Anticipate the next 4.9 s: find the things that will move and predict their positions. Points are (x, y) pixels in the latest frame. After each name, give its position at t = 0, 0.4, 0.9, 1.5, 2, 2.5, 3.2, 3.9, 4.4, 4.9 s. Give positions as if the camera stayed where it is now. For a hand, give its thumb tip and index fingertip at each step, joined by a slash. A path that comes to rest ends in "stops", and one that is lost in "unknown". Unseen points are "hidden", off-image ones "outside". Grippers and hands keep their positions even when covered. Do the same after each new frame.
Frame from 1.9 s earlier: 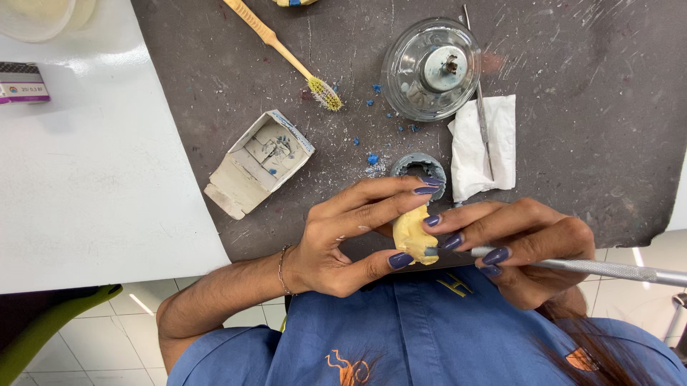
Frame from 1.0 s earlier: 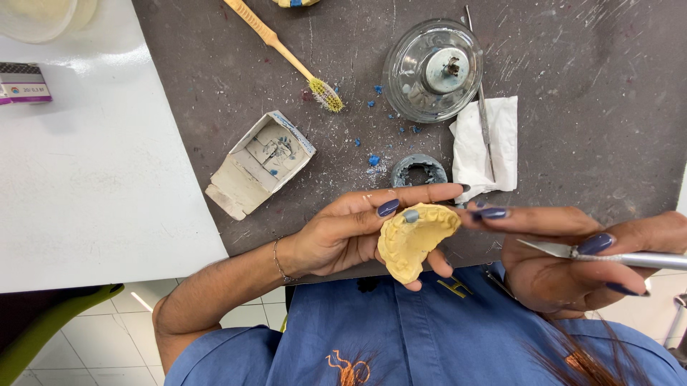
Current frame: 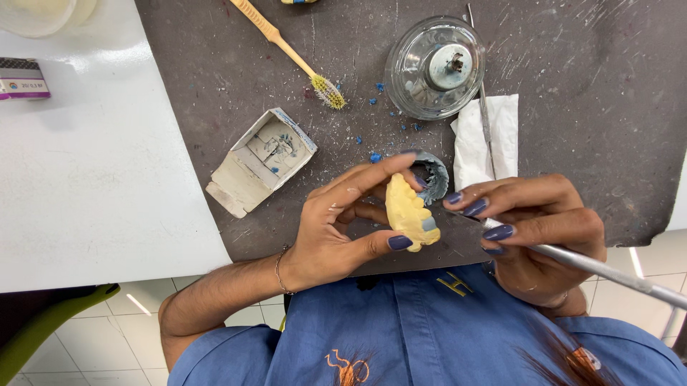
yellow dental cast with grey-blue wax tooth: (409, 213) (407, 213) (410, 220) (414, 220) (418, 218) (432, 234) (427, 223) (436, 220) (431, 208) (435, 214)
craft knife with silver handle: (580, 262) (576, 262) (575, 251) (578, 253) (494, 227) (496, 231) (506, 234) (553, 241) (562, 142) (599, 126)
left hand: (407, 240)/(407, 161) (397, 230)/(416, 166) (398, 243)/(417, 178) (401, 242)/(418, 178) (410, 241)/(415, 200) (419, 257)/(413, 227) (413, 246)/(417, 202) (404, 230)/(418, 196) (400, 223)/(415, 192) (412, 234)/(418, 162)
right hand: (483, 232)/(514, 223) (475, 246)/(502, 235) (483, 234)/(503, 227) (481, 239)/(503, 229) (427, 249)/(459, 199) (434, 248)/(457, 212) (442, 237)/(472, 208) (497, 240)/(540, 204) (579, 128)/(623, 108) (591, 124)/(623, 101)

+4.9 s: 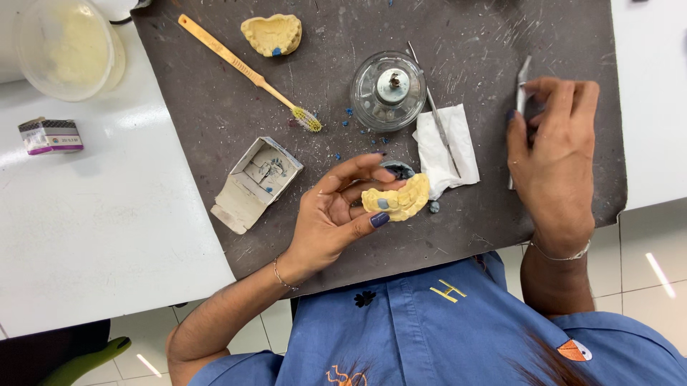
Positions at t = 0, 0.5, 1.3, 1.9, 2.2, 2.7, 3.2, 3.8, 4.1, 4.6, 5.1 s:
yellow dental cast with grey-blue wax tooth: (397, 200) (389, 177) (370, 209) (359, 216) (362, 215) (363, 216) (364, 219) (365, 217) (364, 216) (352, 220) (353, 226)
craft knife with silver handle: (520, 116) (505, 185) (511, 198) (493, 209) (489, 202) (486, 206) (486, 204) (484, 205) (482, 206) (466, 222) (463, 224)
left hand: (379, 219)/(378, 160) (357, 194)/(377, 165) (391, 230)/(363, 177) (390, 236)/(355, 190) (391, 237)/(359, 191) (390, 235)/(357, 195) (391, 239)/(363, 200) (390, 231)/(365, 208) (391, 231)/(367, 213) (387, 220)/(346, 229) (383, 227)/(354, 241)
right hand: (518, 117)/(533, 95) (499, 168)/(506, 165) (446, 200)/(457, 186) (423, 222)/(431, 210) (424, 217)/(432, 206) (423, 222)/(433, 212) (423, 218)/(435, 207) (414, 217)/(431, 206) (418, 221)/(429, 209) (410, 232)/(421, 220) (405, 235)/(417, 218)

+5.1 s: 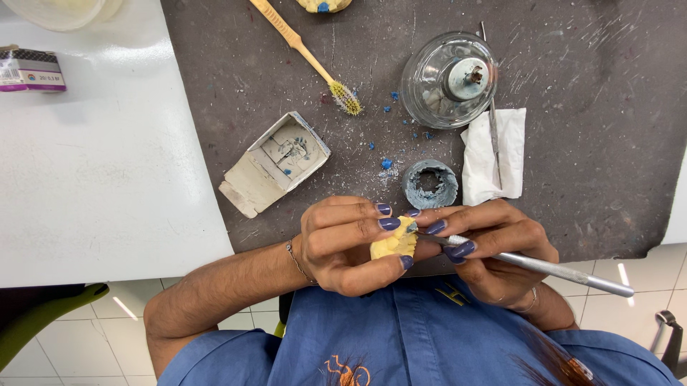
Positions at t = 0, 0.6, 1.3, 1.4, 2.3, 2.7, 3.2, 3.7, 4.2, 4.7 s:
yellow dental cast with grey-blue wax tooth: (394, 240) (391, 237) (427, 238) (429, 237) (428, 215) (415, 224) (407, 239) (405, 241) (405, 247) (405, 247)
craft knife with silver handle: (530, 264) (593, 241) (545, 115) stops
thin double-ended metal wax carver: (493, 107) (493, 107) (493, 107) (493, 103) (656, 148) (613, 222) (571, 273) (561, 284) (560, 294) (560, 302)
left hand: (423, 242)/(400, 264) (431, 249)/(386, 247) (439, 267)/(441, 231) (438, 266)/(446, 236) (433, 247)/(429, 201) (425, 260)/(409, 203) (424, 266)/(404, 241) (418, 257)/(408, 249) (423, 257)/(404, 237) (421, 258)/(401, 237)
right hand: (452, 259)/(469, 242) (514, 210)/(536, 200) (511, 137)/(532, 116) (494, 126)/(521, 114) (643, 157)/(656, 148) (526, 226)/(537, 210) (468, 246)/(490, 233) (463, 254)/(484, 238) (461, 258)/(478, 244) (453, 257)/(475, 246)

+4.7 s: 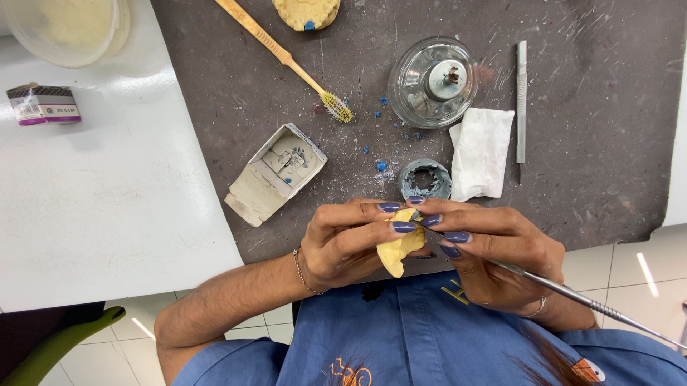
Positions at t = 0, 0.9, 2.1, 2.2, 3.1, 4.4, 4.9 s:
yellow dental cast with grey-blue wax tooth: (400, 242) (401, 241) (400, 238) (400, 236) (410, 207) (411, 228) (413, 226)
thin double-ended metal wax carver: (551, 284) (550, 285) (552, 264) (551, 258) (590, 210) (557, 231) (556, 227)
left hand: (419, 253)/(395, 232) (419, 249)/(393, 229) (423, 251)/(391, 223) (421, 250)/(390, 222) (399, 236)/(398, 171) (397, 247)/(422, 189) (395, 243)/(419, 192)
right hand: (446, 249)/(465, 236) (444, 251)/(463, 237) (455, 237)/(471, 223) (455, 232)/(473, 219) (525, 204)/(536, 191) (467, 240)/(476, 232) (469, 239)/(478, 230)

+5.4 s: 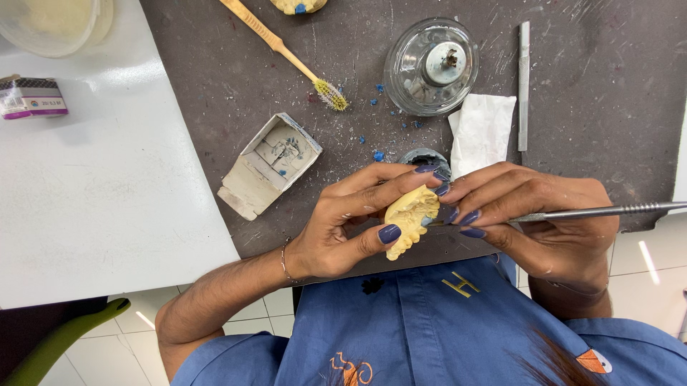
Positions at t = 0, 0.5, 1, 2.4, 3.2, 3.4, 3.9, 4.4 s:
yellow dental cast with grey-blue wax tooth: (411, 218) (409, 219) (410, 220) (414, 204) (414, 214) stops
thin double-ended metal wax carver: (562, 214) (559, 216) (562, 215) (563, 219) (548, 254) (548, 257) (548, 256) (554, 250)
left hand: (394, 236)/(419, 183) (390, 235)/(417, 187) (394, 236)/(418, 189) (381, 231)/(392, 158) (400, 250)/(399, 173) stops
right hand: (470, 231)/(481, 221) (470, 231)/(478, 221) (468, 232)/(476, 223) (479, 210)/(495, 198) (465, 214)/(487, 209) (459, 220)/(477, 214) (463, 220)/(480, 214) (461, 214)/(483, 206)

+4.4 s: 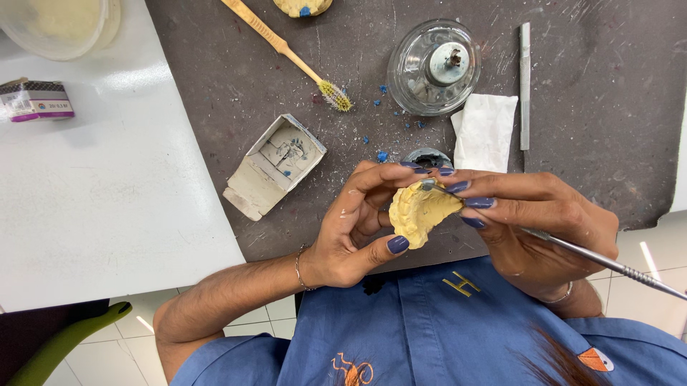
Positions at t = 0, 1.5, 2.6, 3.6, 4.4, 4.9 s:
yellow dental cast with grey-blue wax tooth: (421, 211) (422, 216) (418, 194) (408, 204) (418, 226) (417, 237)
thin double-ended metal wax carver: (560, 243) (561, 234) (604, 209) (607, 237) (563, 215) (551, 242)
left hand: (403, 244)/(402, 172) (397, 244)/(401, 172) (373, 218)/(411, 167) (352, 214)/(421, 160) (384, 256)/(422, 181) (385, 269)/(417, 203)
right hand: (467, 210)/(489, 202) (471, 211)/(493, 201) (560, 203)/(579, 177) (620, 259)/(570, 211) (492, 210)/(522, 187) (468, 222)/(484, 211)

